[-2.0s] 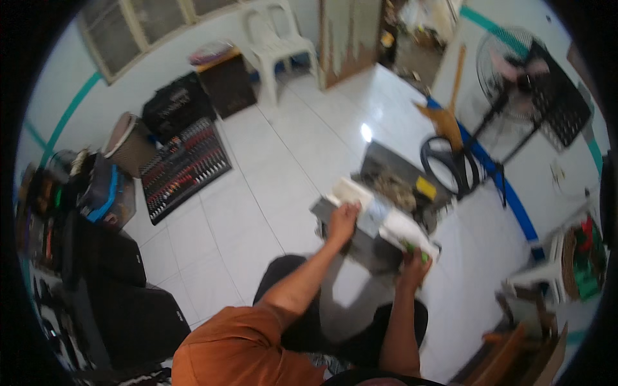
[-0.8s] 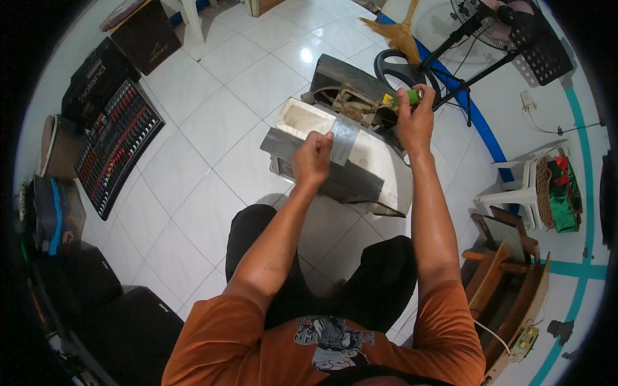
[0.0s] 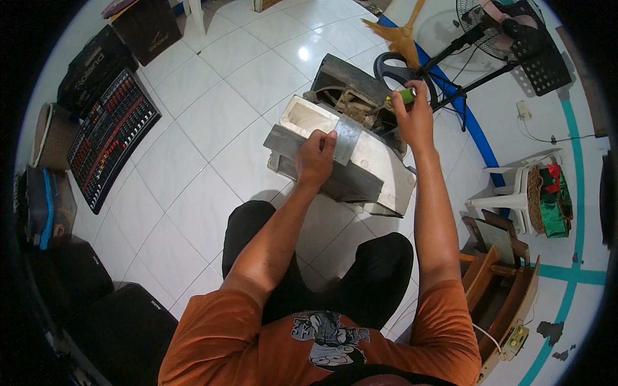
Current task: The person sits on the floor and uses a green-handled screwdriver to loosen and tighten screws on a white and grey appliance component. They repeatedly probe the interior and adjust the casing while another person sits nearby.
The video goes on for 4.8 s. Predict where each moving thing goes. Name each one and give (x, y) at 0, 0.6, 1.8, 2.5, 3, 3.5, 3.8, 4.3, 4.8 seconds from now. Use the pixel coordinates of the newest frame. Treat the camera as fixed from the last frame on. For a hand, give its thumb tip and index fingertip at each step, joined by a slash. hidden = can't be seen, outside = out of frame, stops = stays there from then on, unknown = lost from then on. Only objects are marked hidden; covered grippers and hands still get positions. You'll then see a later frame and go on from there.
right hand: (395, 92)/(409, 86) (402, 64)/(399, 75) (392, 70)/(400, 69) (388, 80)/(401, 75) (394, 81)/(402, 79) (402, 90)/(401, 78) (403, 93)/(400, 83) (397, 76)/(399, 71) (395, 87)/(403, 79)

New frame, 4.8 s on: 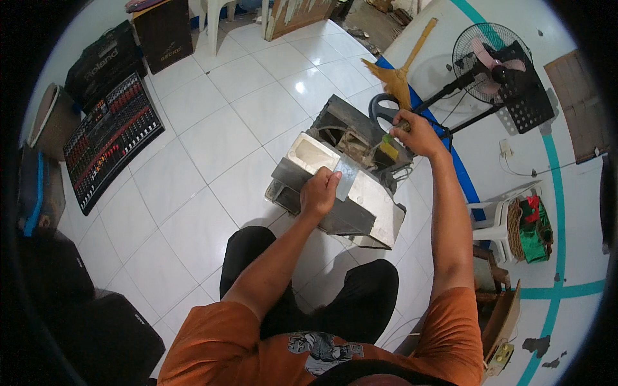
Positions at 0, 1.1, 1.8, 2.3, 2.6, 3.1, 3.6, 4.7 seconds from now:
green-handled screwdriver: (389, 136) (389, 138) (391, 134) (390, 134) (418, 152) (388, 179) (385, 181) (379, 149)
left hand: (339, 172)/(332, 181) (341, 174)/(332, 182) (341, 173)/(332, 182) (339, 172)/(332, 179) (329, 168)/(329, 170) (317, 154)/(320, 168) (324, 161)/(323, 171) (330, 163)/(333, 162)
right hand: (393, 132)/(400, 125) (389, 132)/(400, 129) (388, 131)/(398, 127) (391, 125)/(405, 119) (426, 147)/(441, 147) (399, 177)/(413, 175) (389, 185)/(409, 176) (380, 147)/(396, 138)

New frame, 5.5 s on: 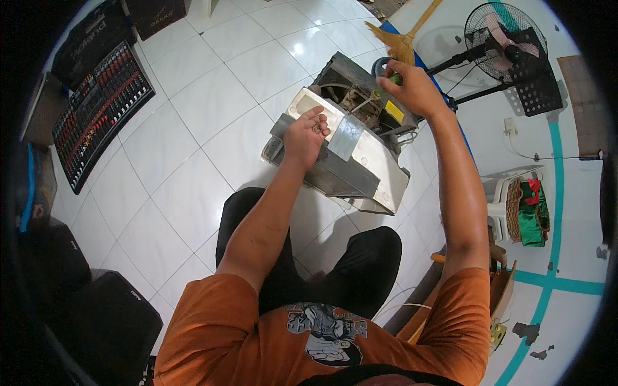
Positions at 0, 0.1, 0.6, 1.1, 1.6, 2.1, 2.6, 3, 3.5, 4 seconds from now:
left hand: (311, 111)/(322, 108) (316, 114)/(323, 109) (312, 112)/(321, 112) (316, 110)/(323, 120) stops
right hand: (380, 83)/(390, 77) (380, 83)/(388, 78) (382, 79)/(394, 76) (380, 83)/(389, 73) (379, 81)/(389, 76) (378, 83)/(390, 75) (383, 89)/(391, 77) (385, 92)/(395, 87) (391, 90)/(396, 80) (381, 88)/(393, 82)

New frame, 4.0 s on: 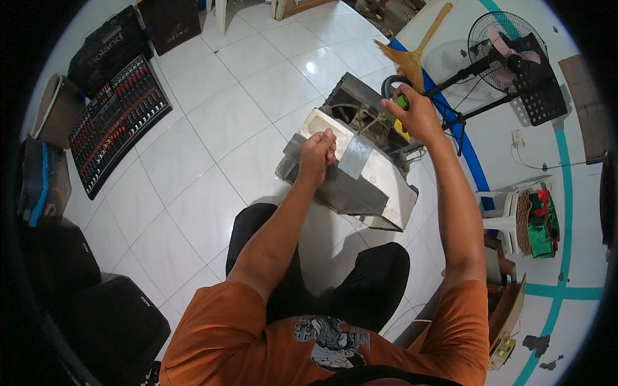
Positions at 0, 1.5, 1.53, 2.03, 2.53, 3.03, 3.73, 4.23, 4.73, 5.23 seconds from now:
green-handled screwdriver: (387, 111) (434, 201) (435, 207) (434, 218) (475, 272) (478, 314) (479, 313) (482, 309) (460, 227) (410, 208)
left hand: (328, 130)/(333, 141) (321, 136)/(325, 145) (322, 136)/(325, 146) (339, 140)/(333, 149) (340, 140)/(334, 150) (344, 141)/(338, 151) (342, 141)/(334, 150) (343, 141)/(334, 151) (350, 144)/(339, 149) (349, 146)/(339, 148)
right hand: (388, 107)/(399, 101) (451, 195)/(445, 195) (451, 197)/(444, 198) (450, 192)/(438, 190) (504, 272)/(506, 256) (511, 321)/(515, 310) (509, 310)/(511, 297) (510, 300)/(510, 287) (479, 205)/(472, 201) (418, 179)/(413, 188)

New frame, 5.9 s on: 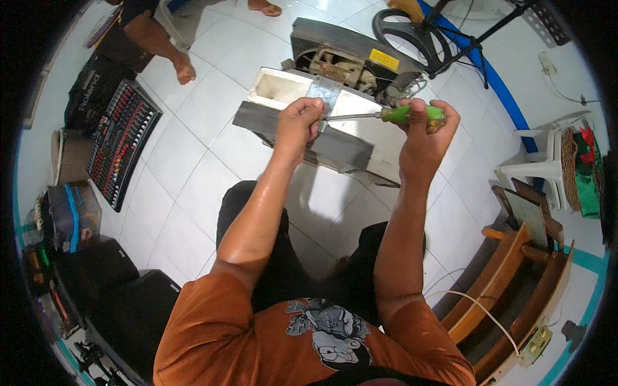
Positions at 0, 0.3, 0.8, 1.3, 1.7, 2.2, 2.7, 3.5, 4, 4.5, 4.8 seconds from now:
green-handled screwdriver: (392, 115) (449, 122) (446, 124) (439, 122) (442, 123) (377, 104) (363, 106) (383, 106) (420, 129) (416, 123) (450, 116)
left hand: (320, 102)/(323, 108) (311, 96)/(315, 108) (309, 95)/(314, 107) (307, 94)/(313, 108) (309, 94)/(314, 107) (291, 89)/(304, 98) (292, 89)/(301, 98) (307, 97)/(316, 110) (355, 131)/(345, 144) (352, 127)/(344, 138) (342, 116)/(338, 133)
right hand: (419, 101)/(432, 102) (462, 117)/(473, 125) (455, 121)/(466, 128) (451, 118)/(463, 126) (459, 116)/(469, 125) (405, 97)/(417, 97) (371, 110)/(398, 98) (397, 110)/(419, 95) (437, 116)/(443, 121) (436, 113)/(443, 113) (464, 118)/(474, 122)

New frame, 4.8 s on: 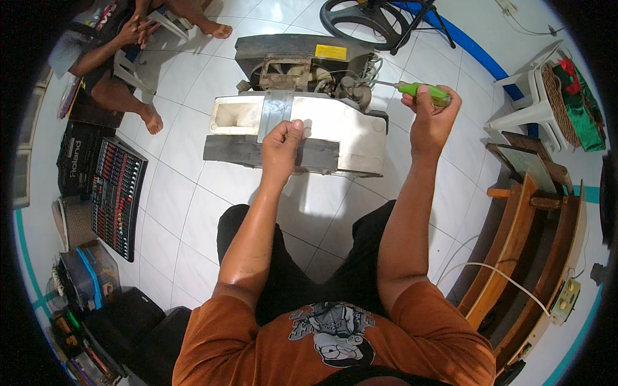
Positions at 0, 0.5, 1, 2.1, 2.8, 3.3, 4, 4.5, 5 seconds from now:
green-handled screwdriver: (408, 89) (388, 88) (387, 88) (388, 88) (388, 88) (388, 88) (392, 89) (366, 101) (370, 106)
left hand: (300, 123)/(302, 140) (302, 122)/(304, 138) (304, 123)/(304, 138) (304, 124)/(304, 138) (306, 125)/(305, 139) (309, 127)/(307, 138) (312, 129)/(309, 136) (302, 121)/(305, 129) (304, 123)/(305, 138)
right hand: (423, 87)/(437, 86) (400, 87)/(413, 84) (401, 87)/(413, 84) (401, 87)/(414, 85) (400, 88)/(414, 85) (400, 88)/(413, 85) (405, 90)/(417, 85) (389, 87)/(395, 80) (391, 89)/(397, 81)

